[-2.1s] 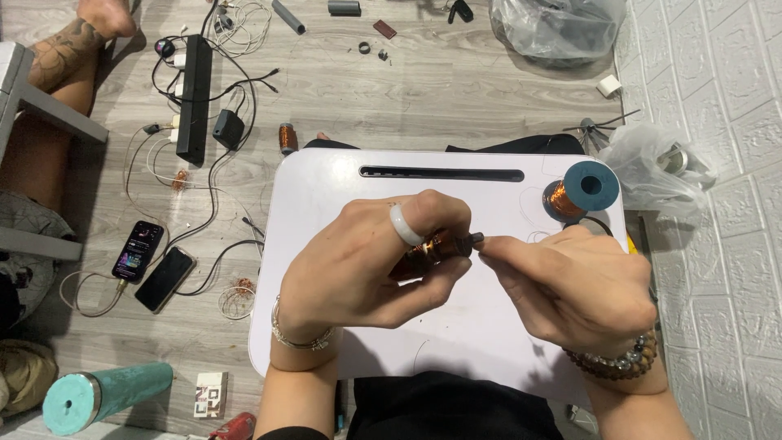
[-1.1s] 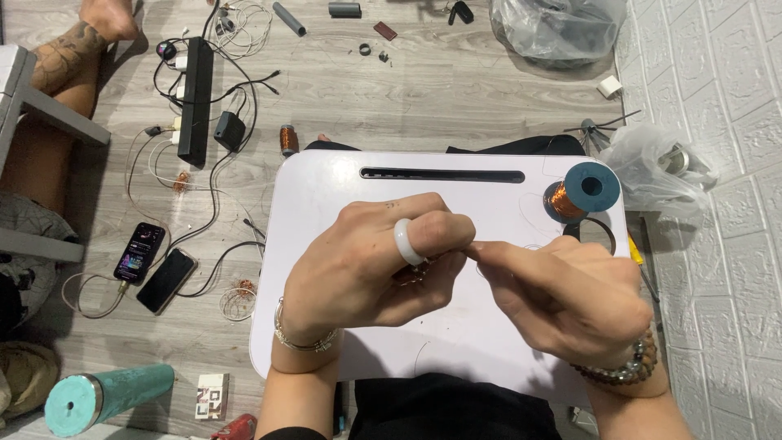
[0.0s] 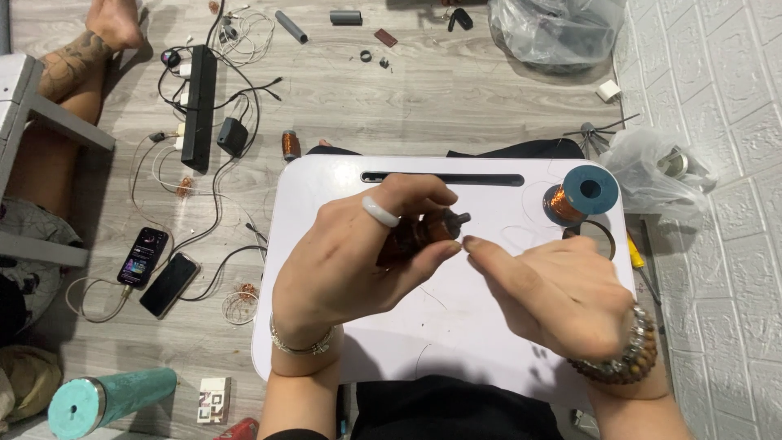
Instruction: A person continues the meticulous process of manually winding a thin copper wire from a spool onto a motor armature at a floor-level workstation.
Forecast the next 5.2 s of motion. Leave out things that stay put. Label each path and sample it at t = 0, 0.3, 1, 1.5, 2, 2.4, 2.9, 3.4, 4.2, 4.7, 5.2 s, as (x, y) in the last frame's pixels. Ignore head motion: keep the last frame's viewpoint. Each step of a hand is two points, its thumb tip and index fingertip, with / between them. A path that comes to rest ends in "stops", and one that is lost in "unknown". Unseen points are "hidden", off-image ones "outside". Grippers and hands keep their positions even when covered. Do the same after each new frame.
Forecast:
copper-wound motor armature: (424, 233) (453, 250) (503, 296) (467, 302) (431, 307) (427, 297) (434, 282) (426, 296) (429, 284) (434, 272) (434, 293)
left hand: (454, 243)/(444, 198) (470, 257)/(467, 226) (481, 290)/(494, 288) (475, 280)/(496, 287) (480, 295)/(500, 276) (457, 286)/(480, 276) (450, 276)/(459, 271) (446, 271)/(456, 269) (446, 289)/(454, 274) (465, 277)/(457, 262) (470, 273)/(463, 273)
right hand: (494, 249)/(473, 245) (519, 245)/(492, 252) (504, 280)/(505, 271) (500, 270)/(504, 257) (502, 264)/(498, 256) (483, 276)/(485, 254) (488, 276)/(479, 274) (487, 280)/(482, 276) (495, 278)/(484, 277) (494, 282)/(485, 278) (499, 284)/(486, 271)

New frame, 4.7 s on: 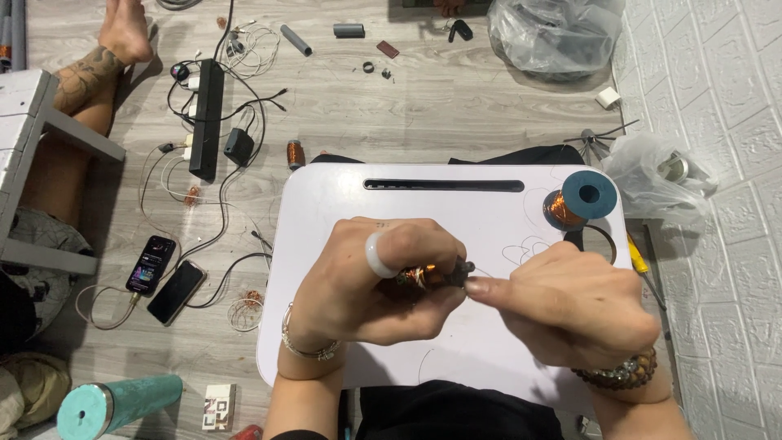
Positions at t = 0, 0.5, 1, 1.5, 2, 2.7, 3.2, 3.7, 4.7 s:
copper-wound motor armature: (428, 275) (427, 295) (418, 275) (433, 245) (468, 271) (473, 286) (455, 285) (436, 273) (424, 262)
thin copper wire strand: (481, 273) (485, 267) (477, 259) (470, 252) (478, 264) (488, 279) hidden hidden hidden
left hand: (458, 280)/(449, 265) (463, 276)/(454, 276) (462, 277)/(441, 263) (469, 249)/(454, 221) (490, 273)/(474, 252) (474, 279)/(492, 291) (485, 292)/(476, 274) (476, 285)/(467, 265) (453, 273)/(448, 245)
right hand: (487, 285)/(477, 281) (492, 287)/(479, 274) (496, 274)/(482, 259) (484, 259)/(484, 253) (495, 258)/(494, 254) (491, 272)/(496, 262) (494, 254)/(494, 248) (488, 251)/(487, 244) (495, 259)/(486, 251)

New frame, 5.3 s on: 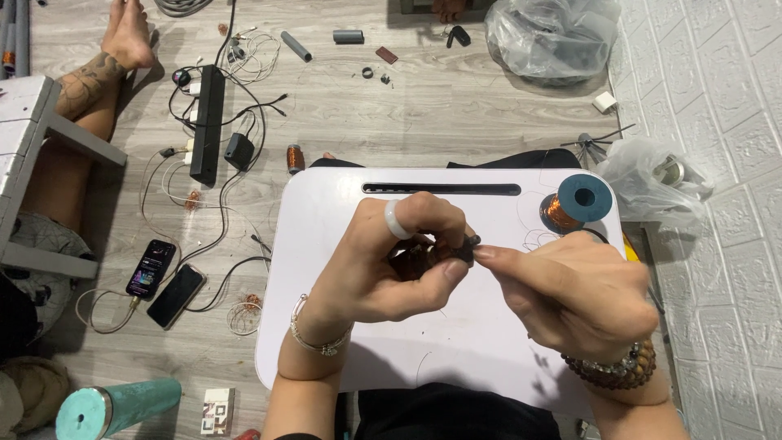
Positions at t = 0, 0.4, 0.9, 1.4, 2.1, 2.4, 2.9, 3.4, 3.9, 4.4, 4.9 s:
copper-wound motor armature: (430, 254) (428, 255) (431, 255) (416, 241) (446, 232) (444, 253) (454, 264) (450, 277) (440, 293) (431, 270) (439, 220)
left hand: (463, 264)/(453, 243) (464, 266)/(458, 244) (451, 259)/(455, 248) (448, 244)/(438, 226) (464, 243)/(462, 212) (462, 263)/(461, 231) (465, 265)/(475, 235) (465, 276)/(478, 251) (464, 271)/(468, 271) (454, 263)/(460, 261) (456, 227)/(440, 213)
right hand: (506, 271)/(489, 249) (504, 264)/(496, 255) (498, 260)/(483, 251) (493, 241)/(484, 236) (488, 237)/(482, 226) (484, 236)/(478, 234) (479, 237)/(487, 236) (478, 251)/(482, 248) (485, 257)/(484, 252) (481, 246)/(481, 239) (470, 217)/(464, 209)

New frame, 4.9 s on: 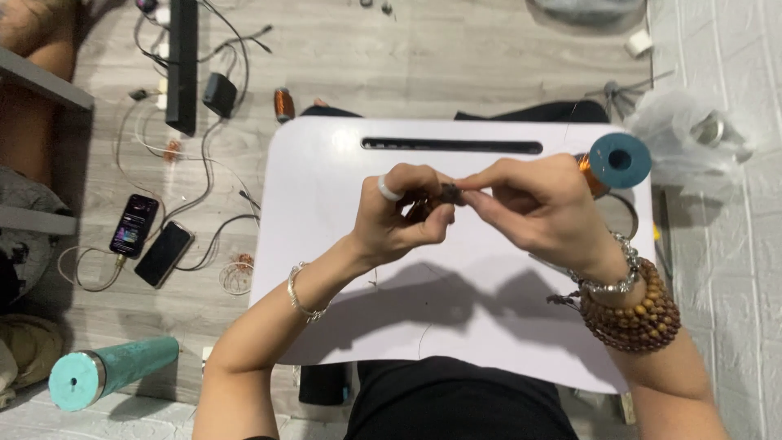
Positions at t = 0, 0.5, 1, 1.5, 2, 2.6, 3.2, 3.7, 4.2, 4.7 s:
copper-wound motor armature: (430, 200) (432, 222) (429, 231) (425, 237) (422, 243) (422, 243) (418, 246) (420, 255) (416, 246) (413, 240)
thin copper wire strand: hidden (459, 222) (458, 242) hidden hidden (459, 251) (458, 251) (457, 259) (467, 262) (449, 250)
left hand: (449, 206)/(431, 193) (435, 214)/(435, 206) (432, 223)/(440, 220) (430, 235)/(429, 235) (432, 242)/(431, 238) (432, 241)/(434, 240) (432, 244)/(429, 241) (440, 261)/(425, 241) (430, 247)/(423, 234) (432, 242)/(439, 227)
right hand: (464, 197)/(458, 188) (481, 221)/(463, 212) (478, 247)/(464, 239) (484, 286)/(460, 261) (484, 274)/(462, 259) (487, 269)/(463, 256) (482, 263)/(470, 249) (480, 269)/(468, 257) (480, 272)/(465, 248) (466, 254)/(448, 254)

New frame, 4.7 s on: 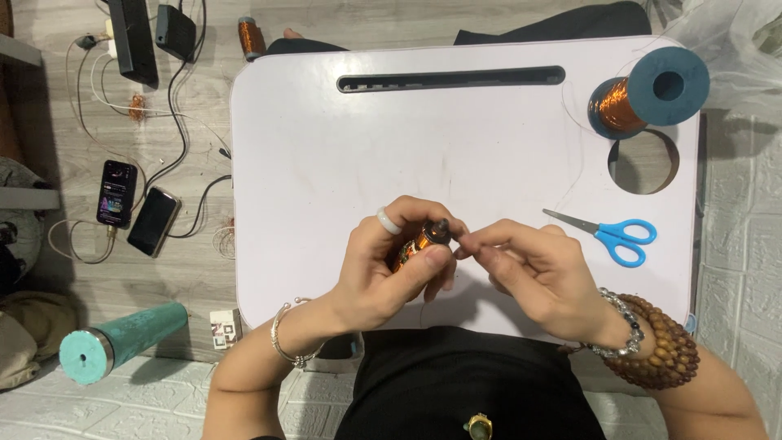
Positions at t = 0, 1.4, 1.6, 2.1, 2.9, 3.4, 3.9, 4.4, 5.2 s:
copper-wound motor armature: (419, 246) (354, 223) (380, 241) (406, 262) (364, 236) (388, 243) (404, 223) (437, 272) (429, 265)
thin copper wire strand: (462, 247) (450, 227) (452, 244) (480, 284) (458, 267) (459, 273) (457, 250) (500, 276) (495, 262)
left hand: (443, 250)/(451, 228) (372, 224)/(381, 202) (406, 245)/(414, 221) (433, 271)/(442, 246) (386, 245)/(395, 222) (414, 251)/(421, 229) (428, 228)/(432, 215) (492, 281)/(487, 274) (469, 265)/(472, 261)
right hand: (483, 255)/(461, 251) (493, 235)/(482, 230) (496, 229)/(487, 220) (495, 240)/(483, 231) (515, 251)/(490, 252) (504, 253)/(479, 249) (507, 229)/(481, 224) (497, 211)/(481, 193) (507, 212)/(509, 208)

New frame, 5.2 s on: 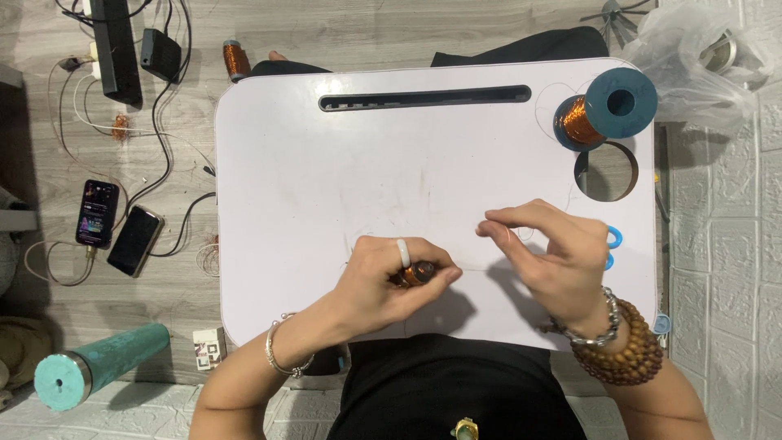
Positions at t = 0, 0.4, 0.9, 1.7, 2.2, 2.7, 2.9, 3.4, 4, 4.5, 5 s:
copper-wound motor armature: (412, 275) (392, 250) (419, 289) (411, 282) (400, 278) (404, 275) (404, 269) (395, 265) (406, 271) (414, 273) (413, 276)
thin copper wire strand: (474, 270) (466, 249) (483, 289) (466, 279) (455, 264) (457, 271) (454, 262) (456, 247) (459, 249) (457, 258) (450, 266)
left hand: (450, 274)/(453, 270) (428, 247)/(425, 247) (466, 298)/(469, 286) (468, 302)/(455, 279) (447, 269)/(458, 252) (447, 268)/(460, 261) (444, 259)/(456, 253) (442, 258)/(442, 250) (450, 257)/(456, 253) (445, 269)/(445, 268) (444, 274)/(439, 274)
right hand: (484, 223)/(485, 218) (517, 233)/(504, 231) (491, 239)/(492, 239) (464, 256)/(460, 255) (465, 264)/(461, 267) (464, 264)/(455, 267) (464, 260)/(458, 259) (462, 256)/(461, 257) (460, 259)/(455, 256) (469, 257)/(463, 251) (456, 258)/(451, 260)

